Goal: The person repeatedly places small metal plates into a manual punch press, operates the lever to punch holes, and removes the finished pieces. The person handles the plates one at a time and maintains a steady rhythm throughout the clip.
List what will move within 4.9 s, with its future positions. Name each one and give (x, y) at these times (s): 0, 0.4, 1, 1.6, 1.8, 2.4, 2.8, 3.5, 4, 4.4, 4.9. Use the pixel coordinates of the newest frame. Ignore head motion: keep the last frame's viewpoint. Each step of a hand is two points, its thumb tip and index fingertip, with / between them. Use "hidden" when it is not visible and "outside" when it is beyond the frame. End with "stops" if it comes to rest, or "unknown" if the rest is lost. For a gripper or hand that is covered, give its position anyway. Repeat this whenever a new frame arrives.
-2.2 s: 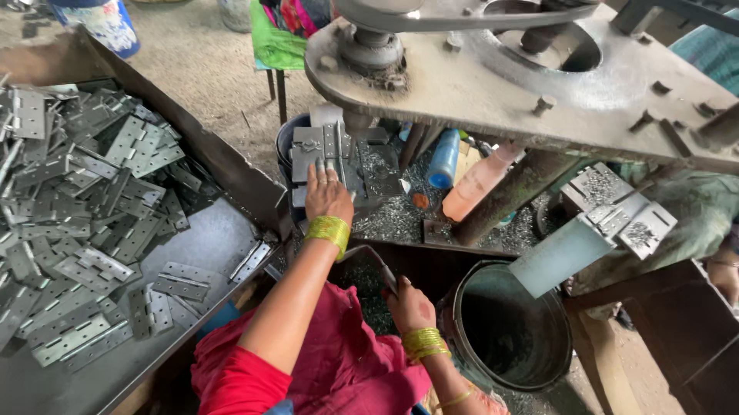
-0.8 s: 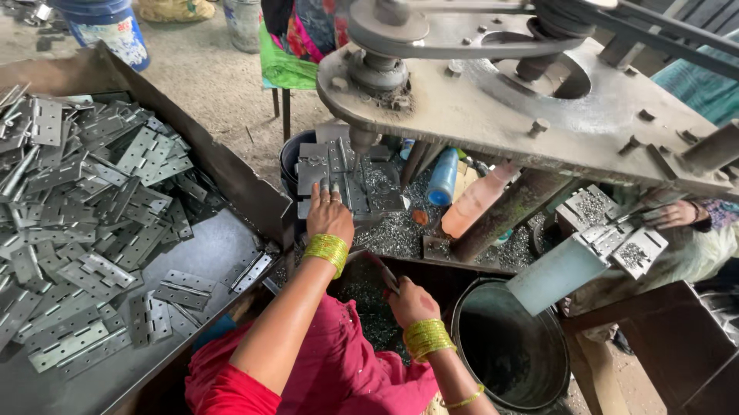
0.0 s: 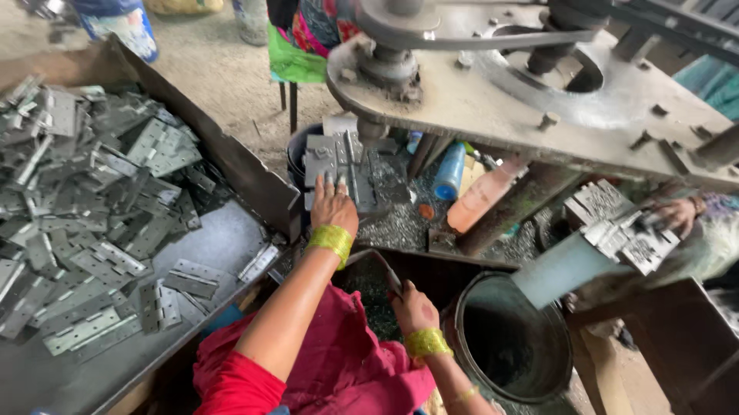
bent metal press lever: (385, 265) (383, 249) (385, 254) (386, 256) (385, 263) (385, 272) (385, 255) (384, 274) (385, 270) (387, 260) (385, 251)
steel hinge plate: (348, 164) (349, 162) (351, 161) (349, 160) (349, 157) (349, 139) (348, 136) (347, 136) (347, 132) (345, 125) (345, 125)
left hand: (351, 201)/(344, 192) (349, 201)/(343, 198) (350, 199)/(342, 192) (350, 198)/(341, 191) (349, 194)/(342, 189) (347, 187)/(342, 178) (344, 187)/(339, 176) (345, 196)/(339, 189) (346, 181)/(339, 172) (349, 186)/(343, 174) (348, 185)/(344, 176)
right hand: (391, 297)/(402, 296) (391, 271)/(408, 271) (393, 278)/(405, 271) (389, 281)/(405, 273) (391, 292)/(401, 286) (391, 296)/(401, 292) (392, 281)/(406, 280) (391, 299)/(402, 295) (392, 295)/(404, 290) (396, 289)/(408, 283) (385, 273)/(403, 261)

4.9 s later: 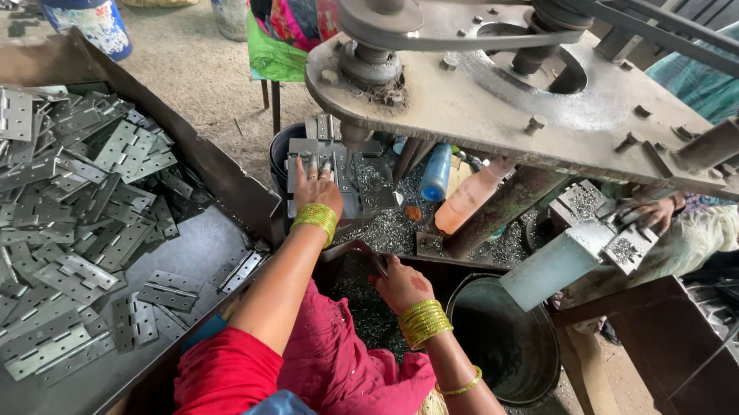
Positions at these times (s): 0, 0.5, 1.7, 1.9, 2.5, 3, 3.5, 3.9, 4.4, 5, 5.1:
bent metal press lever: (372, 255) (372, 275) (371, 274) (372, 258) (369, 250) (370, 251) stops
steel hinge plate: (335, 175) (336, 176) (334, 189) (338, 192) (338, 198) (338, 197) (339, 196) (338, 205) (343, 175) (337, 199) (337, 194)
left hand: (332, 187)/(329, 178) (333, 191)/(329, 186) (329, 200)/(328, 200) (330, 207)/(329, 201) (328, 225)/(330, 201) (334, 215)/(330, 200) (332, 212)/(330, 206) (347, 241)/(327, 207) (350, 191)/(347, 188) (345, 219)/(331, 215) (346, 211)/(332, 207)
right hand: (371, 277)/(390, 264) (375, 304)/(388, 298) (375, 305)/(387, 301) (379, 287)/(394, 283) (374, 273)/(390, 267) (374, 277)/(392, 265) (374, 277)/(391, 266) stops

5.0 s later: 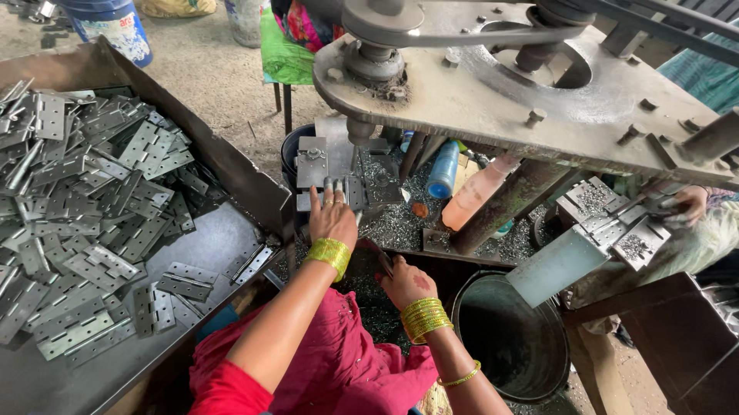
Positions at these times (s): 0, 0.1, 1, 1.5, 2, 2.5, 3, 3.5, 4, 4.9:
bent metal press lever: (378, 252) (378, 252) (380, 257) (383, 264) stops
left hand: (354, 215)/(340, 212) (354, 208)/(341, 204) (346, 200)/(339, 190) (352, 203)/(340, 195) (349, 202)/(340, 198) (346, 201)/(341, 197) (345, 201)/(338, 200) (343, 205)/(337, 198) stops
right hand: (379, 275)/(396, 267) (379, 274)/(396, 267) (387, 284)/(399, 281) (388, 289)/(400, 284) (387, 288)/(400, 286) (386, 290)/(399, 287) stops

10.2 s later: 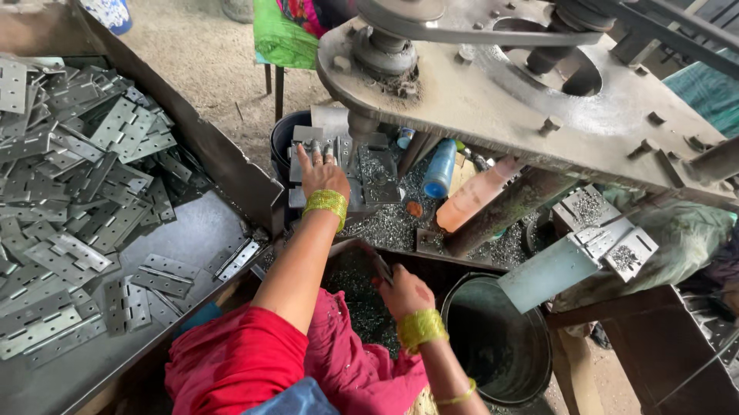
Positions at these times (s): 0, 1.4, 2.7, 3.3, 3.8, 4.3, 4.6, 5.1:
bent metal press lever: (373, 255) (367, 229) (361, 216) (358, 219) stops
small stack of steel hinges: hidden (176, 270) (109, 302) (89, 304) (101, 315) (225, 203) (286, 175) (293, 175)
left hand: (337, 175)/(331, 169) (207, 281)/(205, 263) (149, 310)/(121, 308) (118, 319)/(94, 311) (111, 316)/(86, 315) (224, 214)/(218, 200) (278, 193)/(292, 168) (297, 202)/(308, 181)
right hand: (378, 284)/(393, 283) (393, 255)/(409, 242) (389, 214)/(402, 215) (383, 215)/(395, 218) (375, 218)/(388, 222) (374, 218)/(387, 222) (372, 223)/(385, 224) (372, 232)/(384, 236)

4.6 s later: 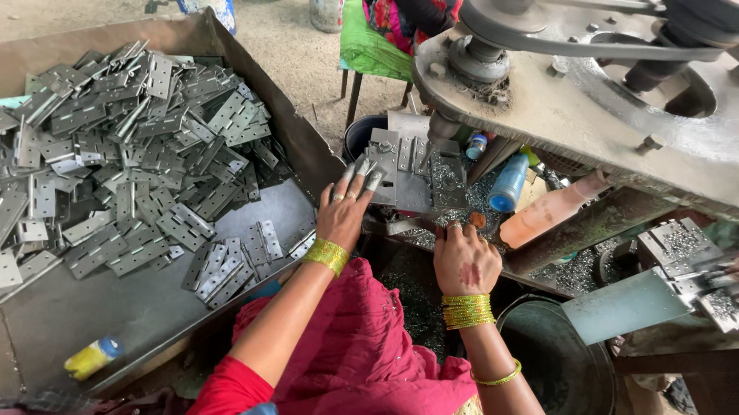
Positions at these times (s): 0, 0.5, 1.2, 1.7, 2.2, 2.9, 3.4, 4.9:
bent metal press lever: (425, 225) (424, 228) (430, 243) (425, 269) (430, 260) (427, 264) (424, 269) (429, 260)
small stack of steel hinges: (363, 176) (368, 177) (409, 166) (410, 161) (409, 154) (408, 158) (410, 159) (410, 152)
left hand: (354, 192)/(370, 170) (369, 203)/(381, 184) (413, 213)/(405, 210) (415, 194)/(402, 185) (415, 190)/(401, 176) (404, 196)/(400, 188) (405, 198)/(401, 195) (401, 194)/(397, 190)
right hand: (440, 230)/(453, 233) (439, 239)/(450, 245) (425, 270)/(447, 251) (429, 298)/(442, 291) (431, 285)/(446, 286) (428, 298)/(441, 297) (426, 301)/(438, 302) (428, 284)/(446, 285)

